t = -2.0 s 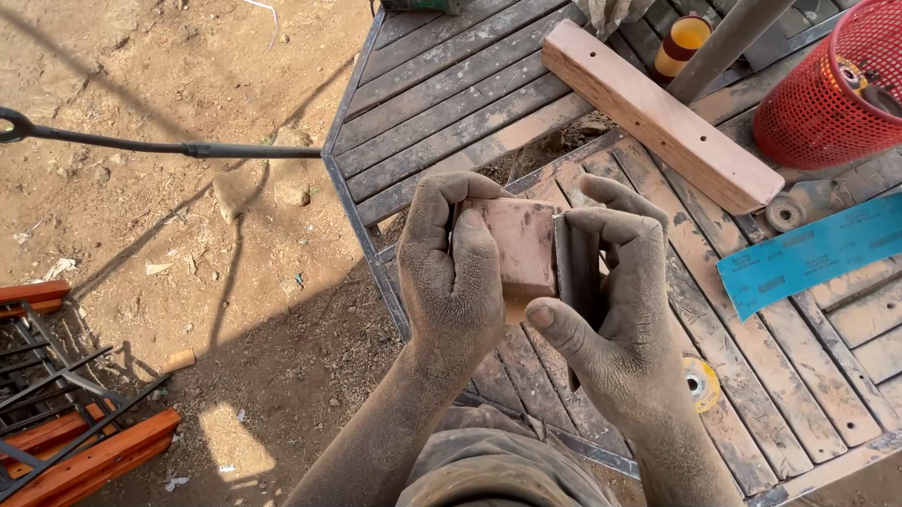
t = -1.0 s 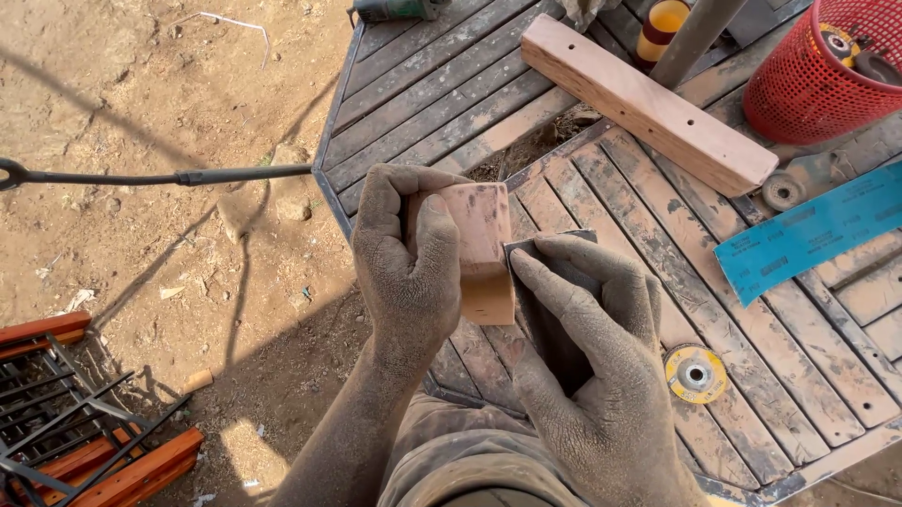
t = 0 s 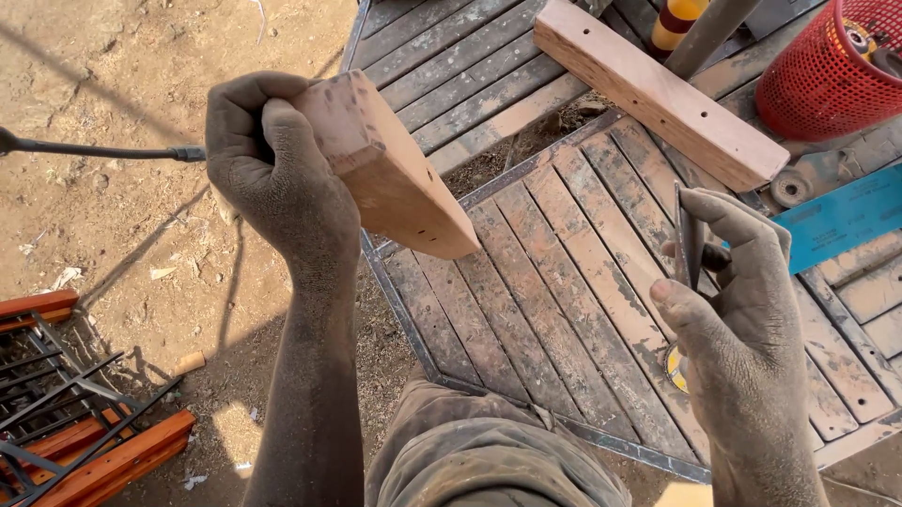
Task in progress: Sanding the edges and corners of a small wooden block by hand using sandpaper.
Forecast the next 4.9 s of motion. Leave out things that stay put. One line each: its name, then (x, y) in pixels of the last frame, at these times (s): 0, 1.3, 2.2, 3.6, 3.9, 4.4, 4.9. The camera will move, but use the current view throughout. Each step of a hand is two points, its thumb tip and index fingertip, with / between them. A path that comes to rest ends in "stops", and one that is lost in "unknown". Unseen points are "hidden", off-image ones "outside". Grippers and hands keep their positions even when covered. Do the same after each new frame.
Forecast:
wooden block with drilled holes: (395, 172) (312, 147) (334, 212) (329, 195) (331, 196) (316, 201) (309, 208)
folded dark sandpaper: (688, 246) (544, 263) (472, 276) (395, 225) (391, 209) (391, 221) (381, 222)
left hand: (282, 110)/(299, 94) (180, 110)/(186, 96) (288, 207)/(301, 197) (279, 185)/(304, 166) (282, 188)/(303, 168) (268, 196)/(292, 175) (261, 205)/(282, 181)
right hand: (668, 288)/(687, 199) (517, 287)/(523, 226) (450, 303)/(448, 234) (397, 251)/(347, 179) (396, 243)/(342, 164) (398, 260)/(338, 191) (375, 267)/(324, 196)

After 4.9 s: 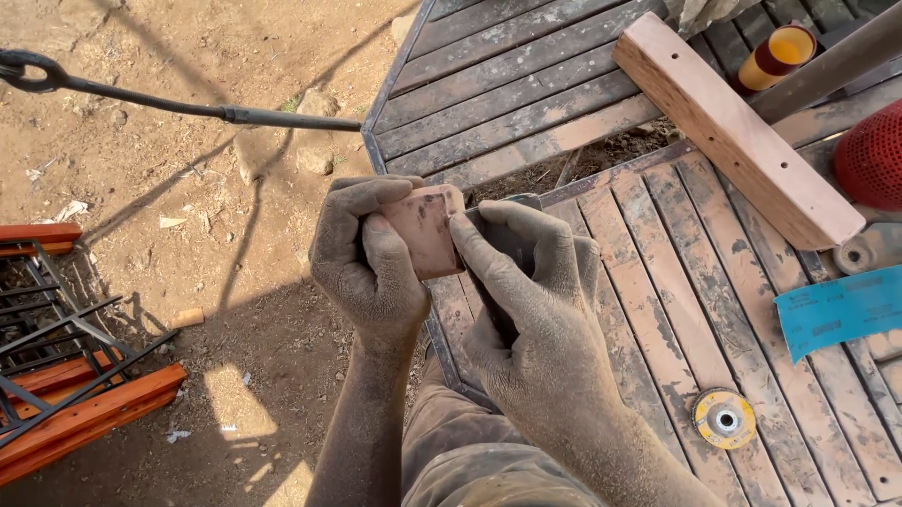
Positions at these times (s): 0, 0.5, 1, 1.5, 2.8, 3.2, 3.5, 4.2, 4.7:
wooden block with drilled holes: (428, 231) (422, 243) (423, 235) (439, 221) (424, 241) (421, 250) (410, 256) (471, 185) (453, 141)
folded dark sandpaper: (507, 261) (495, 253) (500, 267) (510, 297) (504, 280) (495, 247) (486, 252) (546, 208) (540, 207)
left hand: (378, 220)/(405, 197) (372, 232)/(400, 206) (375, 226)/(401, 200) (388, 212)/(415, 186) (376, 234)/(402, 207) (375, 242)/(400, 217) (376, 250)/(398, 221) (451, 192)/(464, 162) (436, 158)/(445, 128)
right hand: (485, 305)/(453, 223) (495, 300)/(441, 207) (498, 314)/(448, 229) (506, 326)/(473, 246) (503, 323)/(454, 242) (478, 268)/(444, 204) (492, 315)/(436, 233) (529, 259)/(496, 169) (523, 279)/(493, 166)

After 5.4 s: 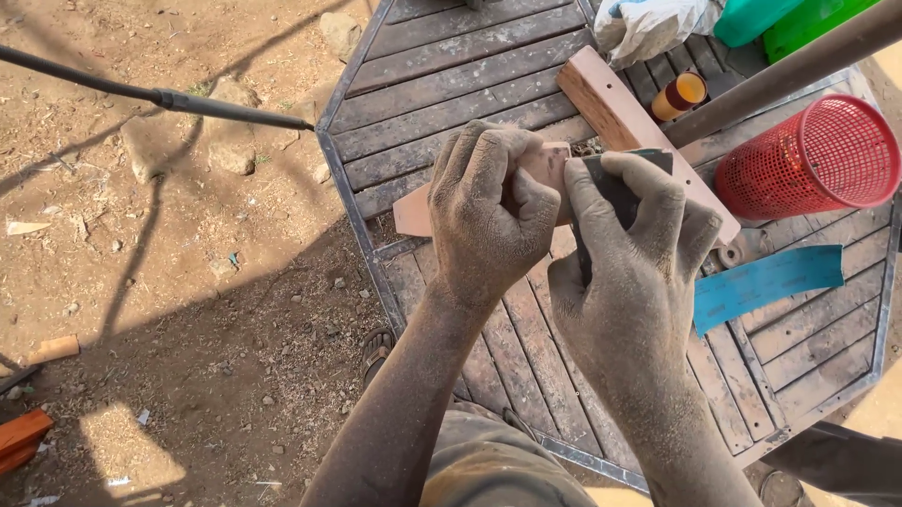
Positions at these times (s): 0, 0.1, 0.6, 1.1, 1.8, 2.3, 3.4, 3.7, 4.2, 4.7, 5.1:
wooden block with drilled holes: (541, 172) (539, 173) (540, 206) (530, 215) (515, 231) (514, 227) (495, 230) (484, 232) (498, 248) (504, 246) (489, 243)
folded dark sandpaper: (612, 201) (613, 234) (612, 240) (602, 232) (588, 248) (586, 225) (579, 232) (566, 232) (581, 234) (580, 234) (547, 259)
left hand: (519, 179)/(531, 152) (511, 188)/(526, 152) (512, 211)/(528, 182) (509, 222)/(526, 196) (480, 226)/(488, 205) (478, 225)/(491, 205) (528, 263)/(485, 185) (535, 264)/(461, 155) (556, 272)/(509, 206) (561, 270)/(517, 205) (520, 241)/(507, 207)
right hand: (591, 265)/(567, 166) (595, 295)/(567, 196) (594, 300)/(564, 205) (582, 295)/(553, 201) (580, 312)/(540, 226) (576, 293)/(537, 204) (573, 291)/(529, 207) (555, 293)/(514, 207) (560, 286)/(529, 202) (563, 285)/(528, 206) (533, 305)/(495, 246)

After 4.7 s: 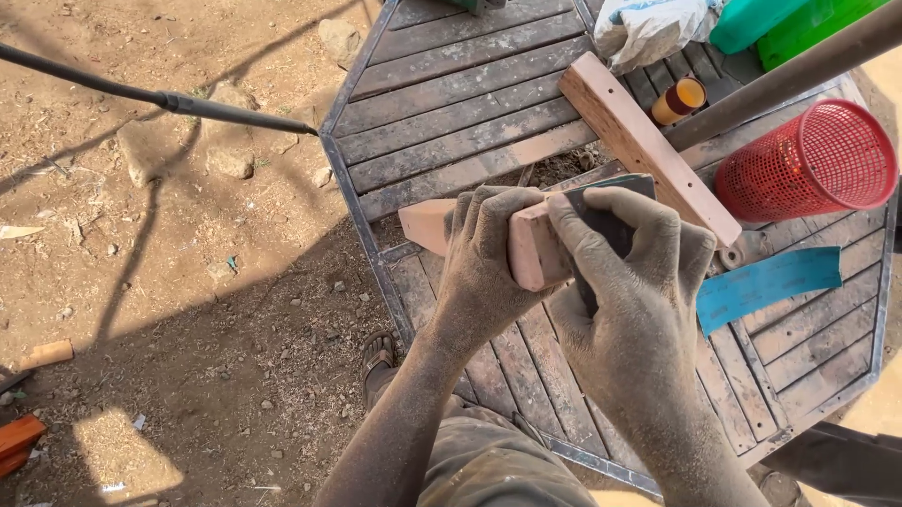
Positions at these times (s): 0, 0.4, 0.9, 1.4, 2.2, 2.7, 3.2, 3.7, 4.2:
wooden block with drilled holes: (524, 244) (510, 241) (511, 236) (467, 235) (486, 256) (528, 245) (516, 199) (547, 228) (590, 254)
folded dark sandpaper: (605, 230) (571, 255) (573, 250) (589, 276) (637, 321) (738, 296) (699, 319) (656, 302) (703, 331)
left hand: (581, 267)/(538, 203) (540, 239)/(529, 204) (553, 249)/(529, 199) (562, 283)/(532, 237) (583, 306)/(581, 279) (576, 271)/(545, 222) (564, 235)/(484, 174) (582, 268)/(516, 185) (633, 294)/(588, 205)
right hand: (586, 282)/(552, 202) (557, 302)/(519, 242) (567, 314)/(520, 234) (577, 321)/(537, 245) (653, 378)/(578, 305) (711, 336)/(696, 245) (664, 346)/(667, 264) (627, 325)/(633, 246) (674, 380)/(641, 302)

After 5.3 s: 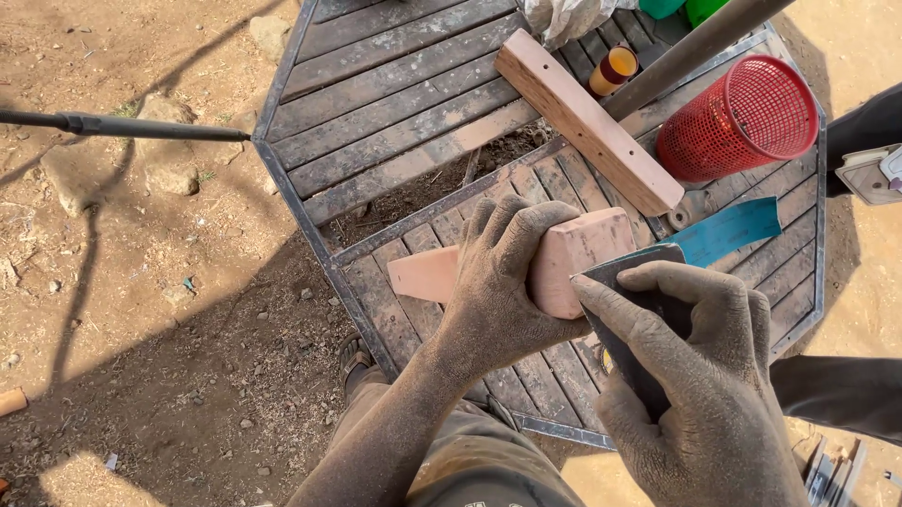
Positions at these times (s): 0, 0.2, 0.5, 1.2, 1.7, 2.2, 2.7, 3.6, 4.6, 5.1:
wooden block with drilled holes: (550, 265) (554, 267) (550, 263) (552, 267) (557, 274) (555, 273) (558, 274) (564, 271) (313, 287) (414, 319)
folded dark sandpaper: (643, 321) (647, 315) (645, 323) (649, 305) (656, 307) (655, 315) (660, 319) (699, 251) (551, 331) (580, 345)
left hand: (603, 297)/(573, 223) (614, 306)/(580, 225) (606, 297)/(572, 215) (609, 302)/(578, 221) (617, 316)/(585, 232) (610, 307)/(581, 230) (616, 310)/(582, 235) (603, 312)/(559, 227) (158, 285)/(146, 242) (391, 332)/(317, 270)
right hand: (620, 375)/(587, 286) (627, 371)/(590, 276) (624, 375)/(588, 287) (624, 370)/(591, 272) (632, 370)/(596, 276) (629, 377)/(591, 285) (638, 375)/(600, 290) (667, 292)/(672, 204) (556, 367)/(520, 303) (562, 370)/(545, 316)

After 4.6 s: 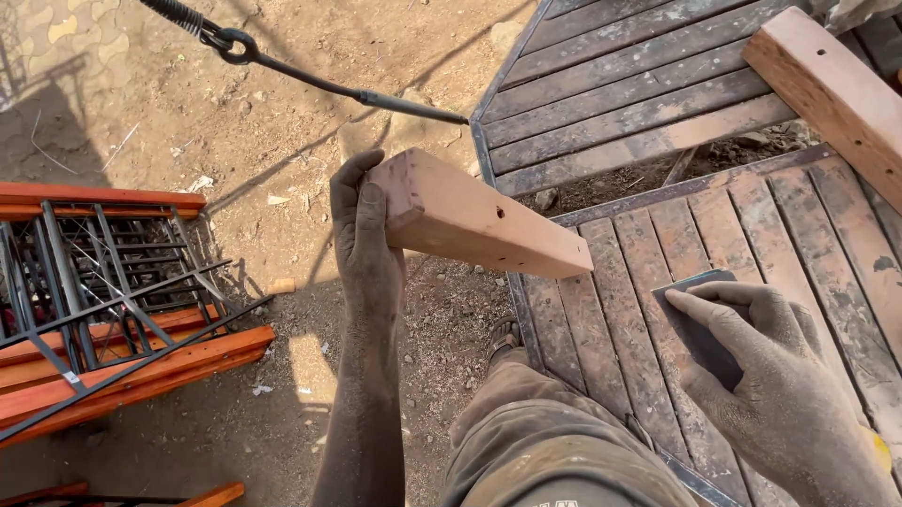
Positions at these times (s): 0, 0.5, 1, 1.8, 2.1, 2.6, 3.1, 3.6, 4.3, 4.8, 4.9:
wooden block with drilled holes: (472, 220) (541, 251) (717, 283) (735, 310) (741, 310) (740, 307) (718, 321) (730, 311) (776, 285) (832, 251) (847, 255)
folded dark sandpaper: (705, 335) (730, 347) (841, 358) (786, 363) (774, 352) (806, 338) (834, 359) (827, 345) (862, 361) (883, 323) (886, 305)
left hand: (376, 187)/(376, 159) (516, 250)/(474, 190) (734, 285)/(738, 226) (781, 338)/(762, 239) (787, 343)/(763, 241) (789, 339)/(760, 234) (774, 357)/(724, 275) (782, 354)/(756, 248) (753, 260)/(733, 240) (822, 221)/(797, 205) (837, 223)/(819, 207)
right hand: (700, 377)/(672, 295) (698, 368)/(692, 302) (808, 368)/(795, 297) (802, 382)/(752, 268) (790, 368)/(767, 259) (844, 368)/(870, 257) (886, 404)/(807, 297) (820, 363)/(857, 272) (882, 305)/(829, 262) outside/(885, 212) outside

